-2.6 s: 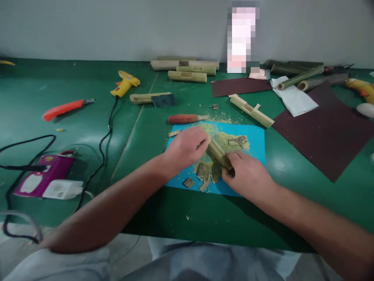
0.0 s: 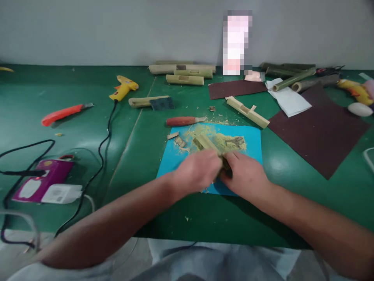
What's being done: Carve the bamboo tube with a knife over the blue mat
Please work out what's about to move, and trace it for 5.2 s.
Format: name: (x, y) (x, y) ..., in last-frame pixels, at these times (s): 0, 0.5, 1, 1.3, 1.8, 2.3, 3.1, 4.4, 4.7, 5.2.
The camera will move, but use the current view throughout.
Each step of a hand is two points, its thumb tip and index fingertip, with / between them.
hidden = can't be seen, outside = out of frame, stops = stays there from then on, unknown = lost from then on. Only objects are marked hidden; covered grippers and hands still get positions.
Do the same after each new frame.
short green bamboo tube: (213, 151) (218, 155) (220, 155) (221, 156) (220, 154) (218, 152) (217, 154) (216, 152) (217, 153) (215, 157)
small thin scraper blade: hidden hidden hidden hidden hidden hidden hidden (193, 127) (193, 126) (203, 149)
left hand: (217, 157)/(212, 165) (210, 146)/(206, 154) (214, 150)/(208, 159) (215, 153)/(210, 161) (217, 154)/(212, 162) (217, 155)/(211, 162) (202, 136)/(202, 138) (195, 129)/(197, 126) (195, 129)/(195, 126) (203, 150)/(206, 150)
right hand: (226, 168)/(226, 165) (226, 167)/(226, 163) (226, 167)/(226, 164) (226, 167)/(226, 164) (225, 166)/(225, 163) (225, 167)/(225, 165) (220, 166)/(225, 160) (223, 163)/(223, 154) (230, 159)/(225, 151) (233, 156)/(225, 150)

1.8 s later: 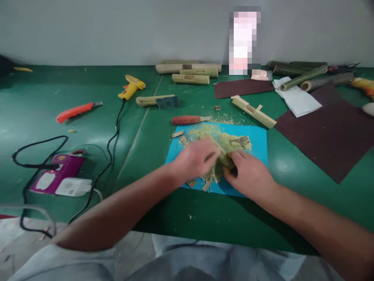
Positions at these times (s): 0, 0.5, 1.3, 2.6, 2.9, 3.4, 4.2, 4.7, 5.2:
short green bamboo tube: (223, 154) (221, 152) (220, 153) (219, 152) (220, 153) (218, 156) (215, 154) stops
small thin scraper blade: hidden hidden hidden (196, 126) (196, 125) (206, 149) (203, 149) (203, 148) (200, 152)
left hand: (220, 153)/(215, 161) (220, 154)/(214, 161) (205, 135)/(205, 137) (198, 129)/(200, 126) (198, 128)/(199, 125) (206, 149)/(209, 149) (205, 151)/(205, 151) (201, 149)/(205, 151) (199, 151)/(201, 153)
right hand: (228, 166)/(228, 163) (228, 166)/(228, 164) (223, 165)/(228, 160) (226, 162)/(226, 153) (233, 158)/(228, 150) (237, 156)/(228, 150) (228, 155)/(220, 150) stops

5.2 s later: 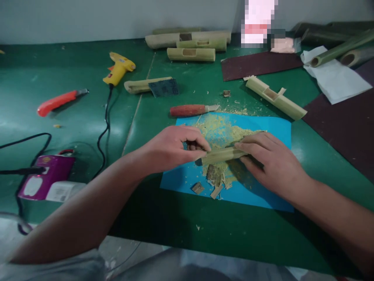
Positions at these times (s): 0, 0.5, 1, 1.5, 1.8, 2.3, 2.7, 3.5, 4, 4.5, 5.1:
short green bamboo tube: (224, 155) (226, 154) (227, 154) (225, 155) (226, 154) (229, 154) (231, 155) (230, 156) (227, 156) (228, 156) (233, 155)
left hand: (206, 152)/(208, 153) (204, 151)/(204, 153) (209, 151)/(207, 153) (209, 151)/(207, 155) (210, 152)/(208, 156) (211, 151)/(211, 154) (215, 151)/(214, 154) (216, 153)/(216, 158) (214, 153)/(213, 158) (218, 153)/(216, 156) (223, 152)/(221, 156)

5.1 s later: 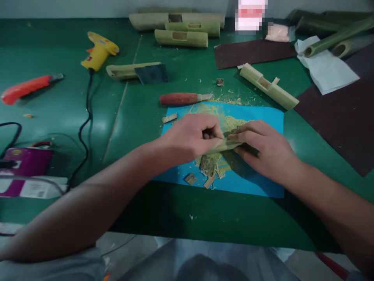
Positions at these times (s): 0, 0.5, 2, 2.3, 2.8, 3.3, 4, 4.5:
short green bamboo tube: (226, 144) (222, 144) (219, 146) (217, 147) (218, 147) (218, 146) (216, 146) hidden
small thin scraper blade: hidden hidden (193, 145) (191, 143) (190, 142) (191, 141) (188, 131) (191, 143)
left hand: (215, 140)/(212, 145) (213, 141)/(209, 144) (193, 146)/(192, 147) (192, 146)/(191, 146) (190, 143)/(189, 146) (193, 143)/(194, 144) (187, 134)/(189, 137) (193, 143)/(191, 145)
right hand: (237, 146)/(226, 143) (237, 146)/(227, 143) (228, 151)/(223, 144) (225, 151)/(216, 148) (225, 151)/(218, 148) (221, 150)/(218, 149) (221, 150)/(220, 149) unknown

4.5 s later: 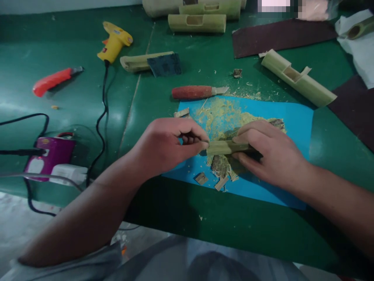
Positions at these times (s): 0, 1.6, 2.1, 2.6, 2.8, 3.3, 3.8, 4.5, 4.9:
short green bamboo tube: hidden (232, 145) (233, 146) (233, 146) (233, 146) (232, 144) (236, 141) (238, 140) (237, 143)
small thin scraper blade: (206, 142) (206, 146) (212, 146) (205, 145) (211, 145) (204, 132) (210, 130) (214, 132) (215, 136)
left hand: (207, 142)/(205, 144) (208, 146)/(208, 153) (209, 145)/(207, 154) (207, 145)/(206, 153) (206, 144)/(207, 153) (202, 131)/(204, 134) (210, 130)/(211, 131) (214, 135)/(213, 132) (218, 138)/(216, 135)

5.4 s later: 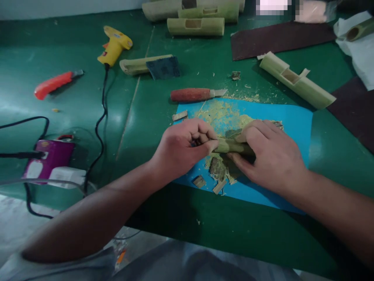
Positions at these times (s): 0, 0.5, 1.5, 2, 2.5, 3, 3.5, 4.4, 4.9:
small thin scraper blade: (214, 140) (217, 136) (218, 136) (214, 137) (209, 144) (212, 144) (214, 150) stops
left hand: (218, 142)/(216, 142) (216, 140)/(214, 144) (216, 137)/(214, 140) (215, 138)/(221, 136) (212, 145)/(213, 145) (213, 147)/(223, 140) (212, 157)/(216, 161) (208, 162)/(212, 165) (210, 162)/(212, 165)

